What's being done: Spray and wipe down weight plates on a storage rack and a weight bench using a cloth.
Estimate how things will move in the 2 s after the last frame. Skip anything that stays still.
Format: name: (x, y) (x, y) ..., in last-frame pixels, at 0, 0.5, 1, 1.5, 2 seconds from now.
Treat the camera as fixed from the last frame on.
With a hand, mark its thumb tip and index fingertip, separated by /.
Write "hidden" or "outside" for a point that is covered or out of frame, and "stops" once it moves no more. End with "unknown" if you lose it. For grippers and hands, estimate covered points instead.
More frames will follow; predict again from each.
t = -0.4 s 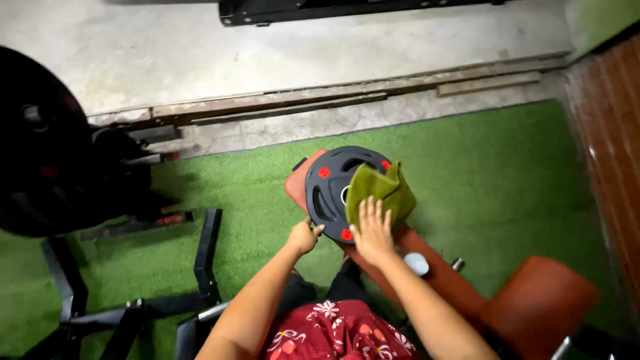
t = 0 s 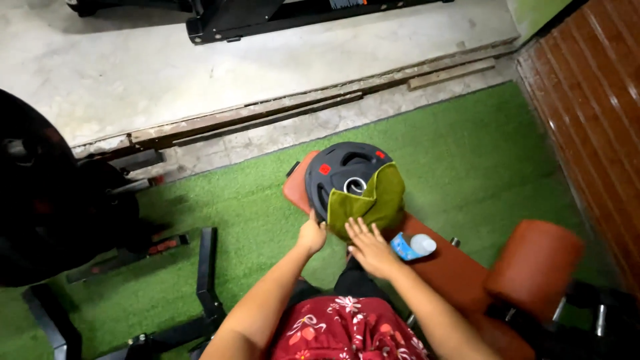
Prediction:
olive green cloth: (368, 205) (365, 191) (355, 165) (363, 174) (366, 192)
left hand: (323, 223)/(312, 207) (324, 232)/(315, 203) (328, 236)/(314, 205) stops
right hand: (351, 249)/(349, 223) (334, 207)/(330, 182) (320, 157)/(322, 152) (336, 184)/(332, 159) (351, 231)/(341, 205)

